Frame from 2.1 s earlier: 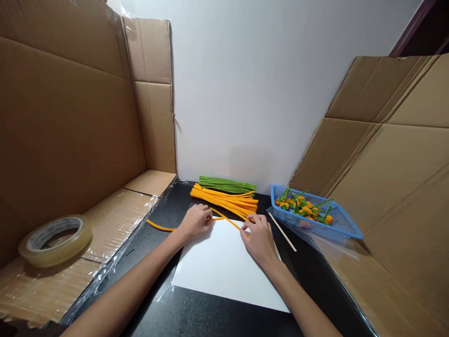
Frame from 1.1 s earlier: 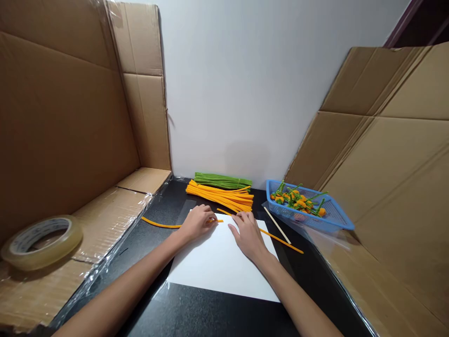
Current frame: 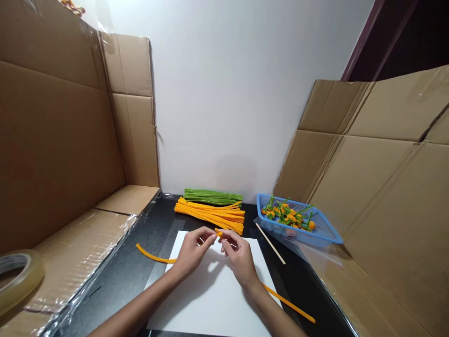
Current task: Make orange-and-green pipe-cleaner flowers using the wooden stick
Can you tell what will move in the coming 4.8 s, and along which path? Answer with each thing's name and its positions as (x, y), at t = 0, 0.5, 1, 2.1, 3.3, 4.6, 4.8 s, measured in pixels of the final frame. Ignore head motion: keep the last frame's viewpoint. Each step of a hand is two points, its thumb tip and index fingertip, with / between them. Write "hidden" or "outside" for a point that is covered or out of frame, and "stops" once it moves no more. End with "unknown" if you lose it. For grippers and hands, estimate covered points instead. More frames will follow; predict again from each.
orange pipe cleaner: (174, 261) (176, 260) (177, 261) (171, 256) (175, 240) (174, 237) (175, 241)
orange pipe cleaner: (261, 285) (263, 284) (260, 283) (238, 277) (257, 296) (259, 254) (265, 257)
left hand: (218, 234)/(219, 238) (218, 238)/(220, 233) (219, 238)/(220, 234) (218, 239)/(222, 241) (213, 249)/(217, 255) (212, 246)/(214, 249) (217, 246)/(216, 248)
right hand: (221, 237)/(216, 233) (221, 234)/(220, 240) (222, 235)/(219, 237) (222, 237)/(222, 241) (218, 255)/(221, 264) (220, 250)/(216, 252) (222, 249)/(217, 252)

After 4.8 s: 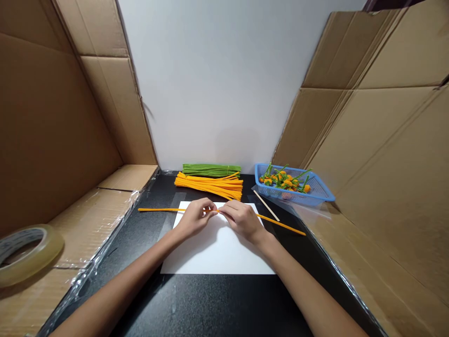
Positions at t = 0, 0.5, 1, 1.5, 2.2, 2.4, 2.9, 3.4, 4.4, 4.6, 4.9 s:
orange pipe cleaner: (177, 210) (178, 205) (176, 212) (175, 212) (175, 214) (175, 212) (173, 213) (176, 215) (176, 208) (178, 206) (188, 201)
orange pipe cleaner: (261, 216) (265, 228) (260, 216) (265, 218) (264, 209) (259, 211) (257, 215) (254, 211) (266, 211) (266, 209) (278, 211)
left hand: (217, 211)/(216, 213) (215, 213)/(217, 217) (214, 217)/(214, 218) (215, 220)/(212, 222) (219, 215)/(215, 219) (216, 212)/(215, 216) (215, 212)/(215, 215) (221, 211)/(218, 217) (206, 210)/(210, 211) (204, 209)/(207, 212) (194, 203)/(197, 205)
right hand: (221, 213)/(217, 216) (222, 216)/(219, 221) (220, 217)/(219, 221) (218, 219)/(220, 222) (219, 214)/(220, 218) (220, 211)/(219, 216) (219, 213)/(218, 215) (221, 213)/(223, 221) (231, 210)/(234, 215) (236, 211)/(238, 217) (255, 206)/(256, 213)

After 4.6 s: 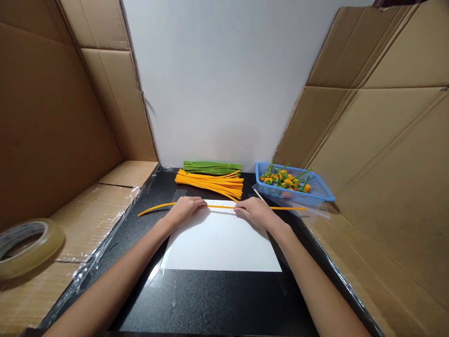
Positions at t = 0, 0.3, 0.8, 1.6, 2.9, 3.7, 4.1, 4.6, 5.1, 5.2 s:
orange pipe cleaner: (178, 203) (189, 198) (203, 198) (214, 205) (185, 225) (177, 226) (177, 226) (181, 221) (189, 214) (188, 213)
orange pipe cleaner: (267, 208) (278, 209) (295, 215) (293, 223) (270, 226) (261, 217) (258, 216) (268, 229) (269, 224) (268, 222)
left hand: (204, 206)/(207, 209) (195, 200)/(197, 203) (191, 195)/(191, 200) (200, 201)/(202, 193) (227, 207)/(223, 220) (226, 219)/(221, 229) (224, 223)/(217, 232) (223, 217)/(218, 225) (227, 217)/(225, 218) (228, 217)/(225, 218)
right hand: (236, 208)/(238, 215) (255, 204)/(256, 212) (273, 209)/(276, 219) (251, 211)/(250, 214) (231, 211)/(226, 210) (227, 222)/(221, 222) (227, 227)/(219, 224) (227, 218)/(226, 223) (231, 216)/(229, 221) (231, 217)/(228, 221)

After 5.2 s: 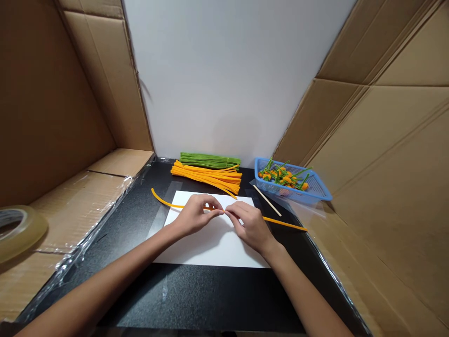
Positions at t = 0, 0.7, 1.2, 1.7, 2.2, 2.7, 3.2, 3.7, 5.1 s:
orange pipe cleaner: (183, 207) (167, 192) (175, 211) (186, 203) (177, 209) (173, 216) (176, 209) (177, 202) (175, 201)
orange pipe cleaner: (266, 219) (273, 255) (267, 227) (271, 255) (266, 223) (263, 225) (271, 227) (267, 214) (269, 219)
left hand: (224, 212)/(221, 213) (219, 214)/(221, 219) (218, 214)/(219, 219) (219, 214)/(224, 221) (220, 211)/(219, 214) (221, 215)/(217, 224) (220, 219)/(221, 222) (206, 207)/(211, 210) (204, 205)/(208, 208)
right hand: (228, 212)/(224, 216) (222, 215)/(225, 222) (225, 217)/(219, 219) (226, 222)/(229, 227) (225, 215)/(221, 216) (225, 214)/(221, 220) (228, 220)/(225, 224) (239, 213)/(236, 217) (237, 212)/(237, 218)

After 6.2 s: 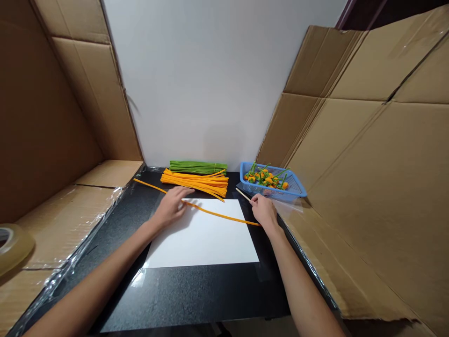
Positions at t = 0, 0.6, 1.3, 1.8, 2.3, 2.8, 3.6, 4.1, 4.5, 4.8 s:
orange pipe cleaner: (163, 191) (133, 182) (115, 178) (113, 178) (117, 179) (111, 179) (118, 176) (152, 171) (164, 168) (165, 166)
orange pipe cleaner: (224, 216) (206, 205) (170, 213) (169, 213) (174, 213) (172, 207) (179, 196) (204, 178) (207, 182) (209, 180)
thin wooden stick: (249, 200) (243, 207) (228, 205) (228, 210) (229, 214) (229, 220) (227, 223) (228, 224) (228, 228) (226, 230)
left hand: (184, 204)/(195, 194) (164, 195)/(169, 196) (206, 211)/(208, 210) (207, 208)/(208, 210) (210, 212)/(211, 214) (209, 217)/(208, 220) (208, 220)/(216, 219) (208, 219)/(212, 218) (204, 219)/(214, 219) (204, 219)/(210, 217)
right hand: (251, 201)/(250, 203) (235, 215)/(236, 213) (218, 202)/(216, 206) (212, 209)/(207, 202) (215, 208)/(214, 213) (210, 218)/(211, 220) (206, 229)/(206, 230) (210, 215)/(212, 222) (210, 214)/(210, 213) (210, 213)/(209, 213)

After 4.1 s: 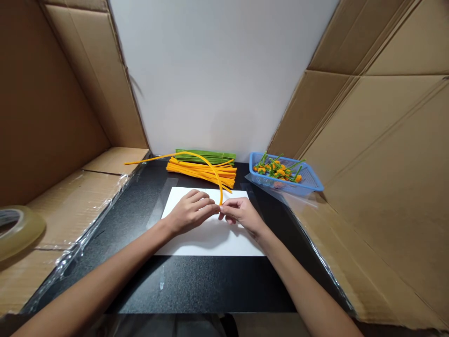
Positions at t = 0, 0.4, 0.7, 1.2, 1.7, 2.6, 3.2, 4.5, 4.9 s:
orange pipe cleaner: (156, 158) (169, 155) (170, 153) (186, 157) (89, 327) (279, 320) (287, 317) (278, 315) (278, 320)
orange pipe cleaner: (212, 168) (214, 172) (216, 170) (208, 185) (204, 251) (267, 215) (258, 222) (251, 219) (258, 223)
thin wooden stick: (237, 217) (237, 221) (235, 223) (235, 205) (236, 184) (239, 229) (233, 209) (230, 192) (236, 199)
left hand: (215, 211)/(219, 210) (210, 210)/(221, 210) (211, 210)/(217, 208) (210, 201)/(209, 202) (213, 198)/(213, 199) (213, 208)/(215, 212) (211, 205)/(211, 209) (208, 193)/(210, 201) (213, 200)/(216, 204)
right hand: (218, 206)/(219, 214) (218, 206)/(217, 204) (217, 205)/(216, 205) (218, 206)/(215, 206) (218, 206)/(215, 202) (220, 209)/(218, 206) (219, 202)/(217, 204) (222, 197)/(228, 191) (219, 199)/(218, 200)

